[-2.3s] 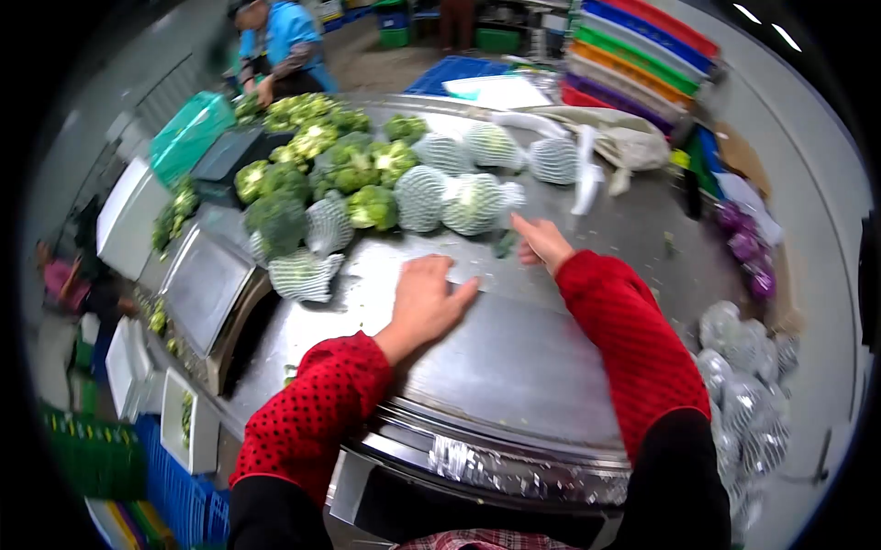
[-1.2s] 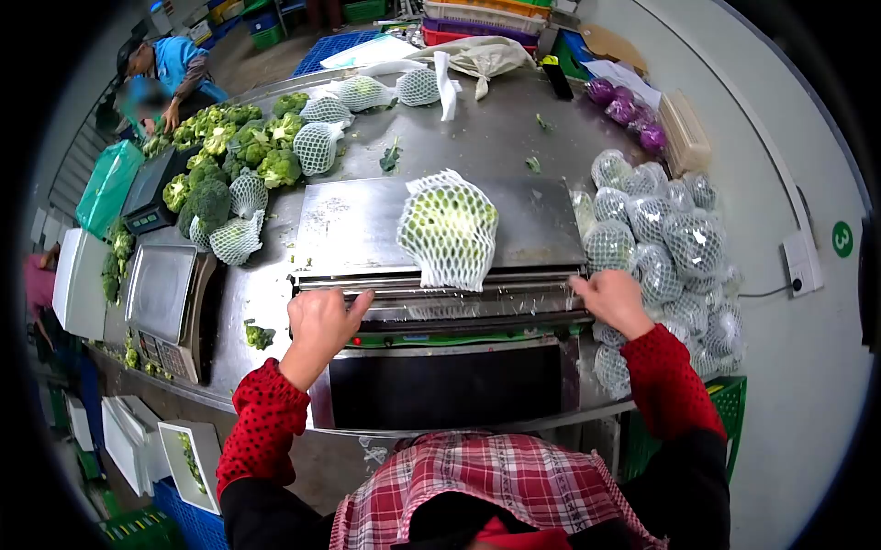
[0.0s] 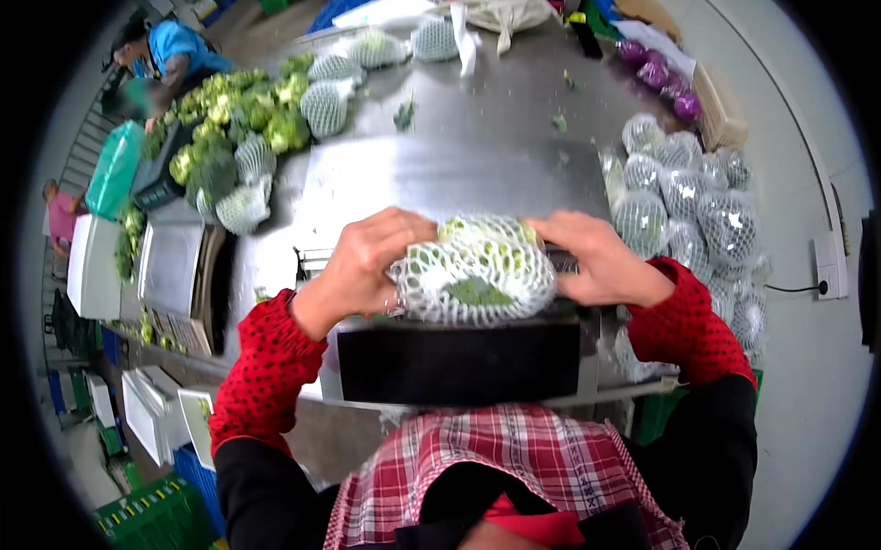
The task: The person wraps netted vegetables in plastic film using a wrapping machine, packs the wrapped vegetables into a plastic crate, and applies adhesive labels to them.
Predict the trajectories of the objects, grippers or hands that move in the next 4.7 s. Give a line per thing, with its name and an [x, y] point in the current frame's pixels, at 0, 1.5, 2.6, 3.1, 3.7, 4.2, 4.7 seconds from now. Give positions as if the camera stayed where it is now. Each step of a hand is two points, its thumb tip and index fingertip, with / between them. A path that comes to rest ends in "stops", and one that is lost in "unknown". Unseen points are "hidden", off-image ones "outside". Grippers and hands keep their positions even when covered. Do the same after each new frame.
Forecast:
broccoli in white foam net: [475, 271] [491, 413] hidden hidden hidden hidden hidden
broccoli in white foam net: [434, 39] [434, 39] [427, 43] [446, 46] [428, 60] [422, 79] [459, 184]
left hand: [425, 277]/[437, 236] [508, 464]/[518, 422] [392, 140]/[373, 141] [397, 136]/[376, 142] [396, 139]/[377, 139] [391, 132]/[371, 142] [427, 167]/[420, 143]
right hand: [549, 273]/[522, 221] [596, 446]/[567, 413] [439, 61]/[416, 28] [457, 35]/[463, 29] [416, 44]/[431, 44] [421, 80]/[426, 57] [496, 228]/[469, 185]

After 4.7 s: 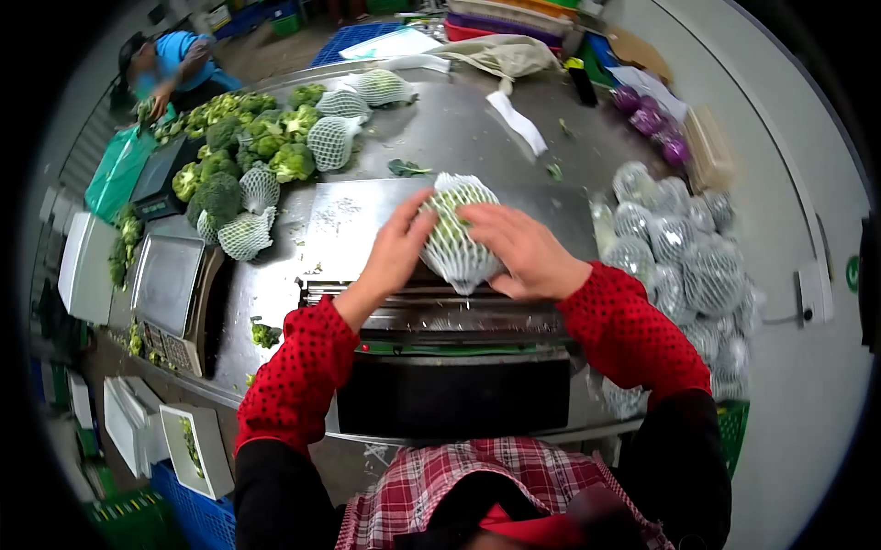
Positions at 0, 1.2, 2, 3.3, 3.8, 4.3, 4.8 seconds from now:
broccoli in white foam net: [461, 231] [449, 224] [470, 398] [632, 328] [661, 200] [661, 200] hidden
broccoli in white foam net: [245, 234] [245, 234] [245, 234] [245, 234] [246, 232] [247, 219] [459, 222]
left hand: [435, 214]/[428, 190] [393, 229]/[404, 184] [410, 417]/[419, 413] [592, 412]/[598, 353] [245, 225]/[228, 246] [225, 236]/[236, 220] [431, 225]/[402, 208]
right hand: [497, 276]/[475, 235] [512, 209]/[502, 188] [554, 407]/[537, 404] [701, 335]/[678, 315] [715, 193]/[723, 202] [452, 194]/[437, 148] [518, 240]/[529, 201]

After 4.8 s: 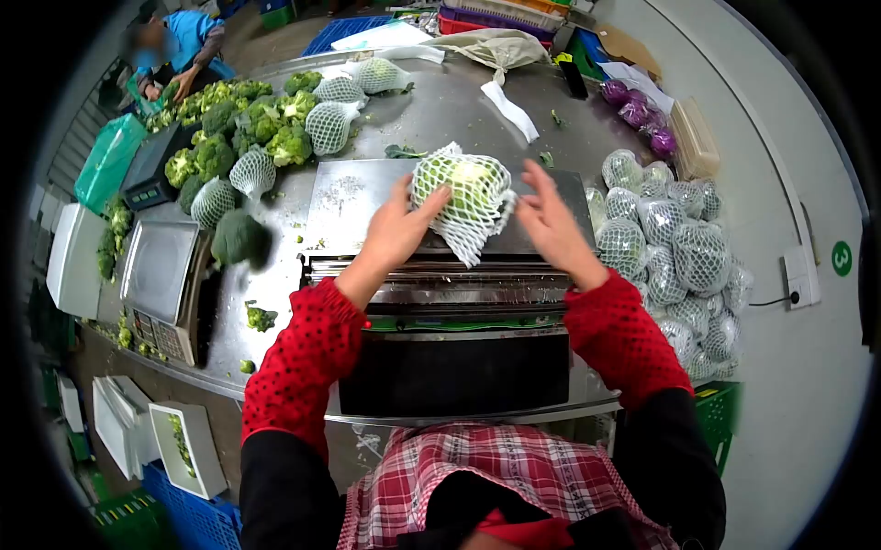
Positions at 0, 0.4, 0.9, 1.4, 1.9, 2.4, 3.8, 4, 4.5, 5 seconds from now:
broccoli in white foam net: [463, 197] [484, 193] [480, 190] [481, 201] [493, 238] [483, 177] [534, 358] [514, 412] [508, 424] [504, 409]
left hand: [440, 194]/[408, 183] [402, 286]/[386, 301] [436, 158]/[433, 149] [445, 229]/[444, 170] [441, 249]/[449, 198] [441, 185]/[459, 154] [503, 403]/[495, 334] [474, 415]/[474, 394] [442, 432]/[443, 429] [412, 372]/[413, 386]
right hand: [522, 211]/[530, 177] [577, 283]/[587, 300] [533, 173]/[523, 169] [526, 203]/[514, 173] [548, 232]/[543, 214] [532, 183]/[511, 151] [526, 402]/[560, 292] [521, 432]/[533, 367] [539, 427]/[522, 425] [543, 458]/[550, 442]

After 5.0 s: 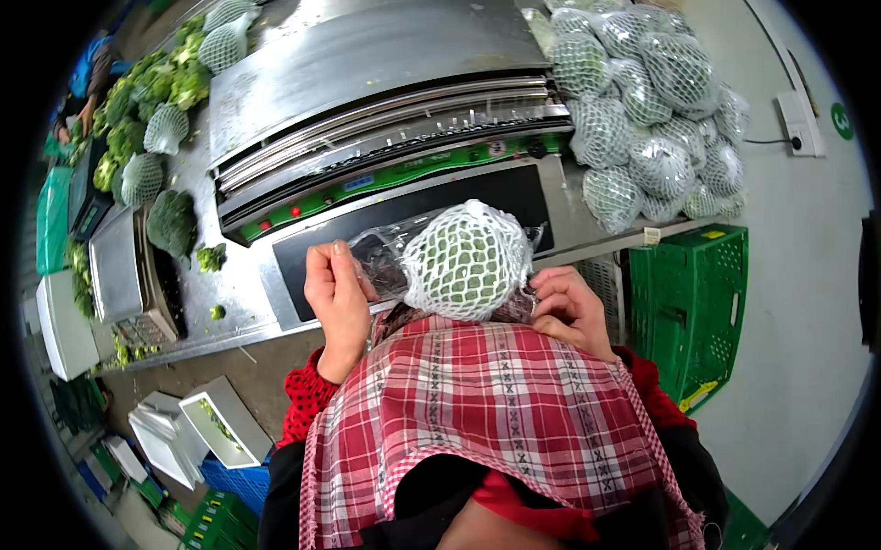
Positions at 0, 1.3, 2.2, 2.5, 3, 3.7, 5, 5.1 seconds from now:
broccoli in white foam net: [467, 261] [473, 259] [469, 256] [478, 255] [537, 278] [534, 339] outside outside
left hand: [337, 244]/[347, 260] [346, 255]/[356, 272] [349, 263]/[358, 281] [354, 264]/[362, 280] [508, 233]/[505, 234] [557, 275]/[576, 295] [441, 249]/[428, 213] [434, 245]/[429, 213]
right hand: [531, 317]/[536, 295] [569, 210]/[561, 232] [585, 233]/[573, 238] [584, 210]/[576, 222] [564, 250]/[553, 256] [590, 156]/[598, 161] outside outside

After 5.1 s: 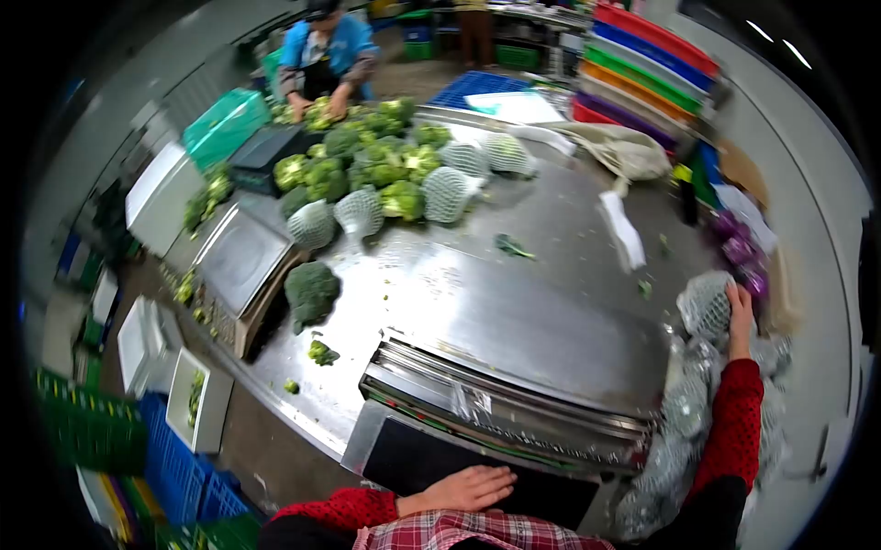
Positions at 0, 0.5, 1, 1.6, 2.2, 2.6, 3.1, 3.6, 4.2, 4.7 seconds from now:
broccoli in white foam net: [708, 305] [691, 307] [676, 309] stops
broccoli in white foam net: [358, 213] [358, 213] [363, 209] [380, 206] [565, 342] [573, 343] [574, 339] [574, 339] [580, 368] [503, 495]
left hand: [498, 502]/[511, 484] [367, 284]/[340, 263] [370, 214]/[343, 196] [383, 251]/[358, 219] [525, 358]/[527, 332] [540, 350]/[536, 315] [482, 392]/[459, 391] [551, 276]/[541, 293] [526, 372]/[568, 330] [433, 511]/[455, 500]
right hand: [730, 289]/[731, 286] [652, 281]/[656, 273] [581, 310]/[593, 297] [586, 306]/[598, 295] [613, 346]/[600, 346] [634, 351]/[611, 351] [620, 437]/[629, 446] [676, 322]/[665, 329] [616, 393]/[617, 358] [565, 533]/[557, 517]

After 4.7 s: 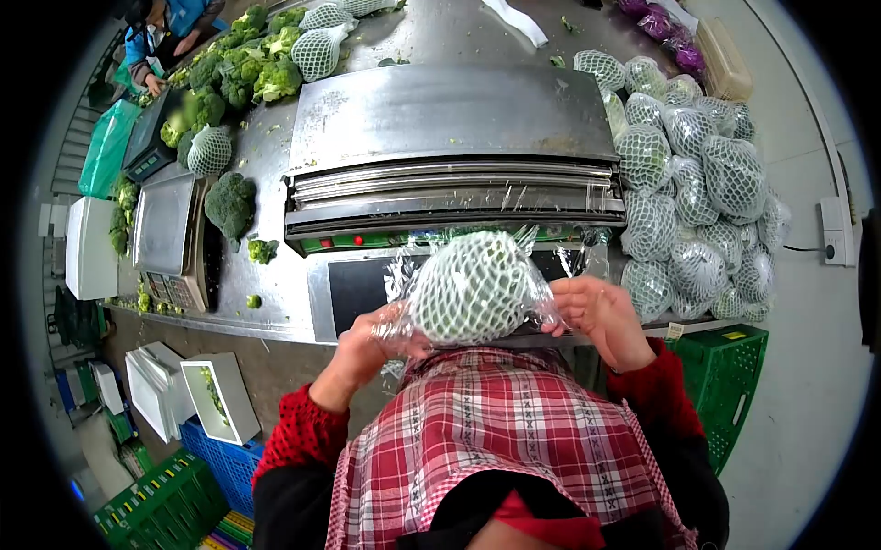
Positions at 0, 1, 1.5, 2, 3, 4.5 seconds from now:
broccoli in white foam net: [471, 287] [595, 283] [570, 324] [610, 386] [470, 417] hidden
left hand: [400, 334]/[422, 314] [564, 289]/[543, 236] [542, 238]/[530, 255] [623, 352]/[617, 333] [469, 444]/[456, 384] [205, 152]/[190, 143]
right hand: [562, 308]/[545, 293] [641, 318]/[631, 326] [615, 357]/[606, 361] [649, 334]/[655, 332] [445, 348]/[426, 343] [643, 115]/[662, 87]

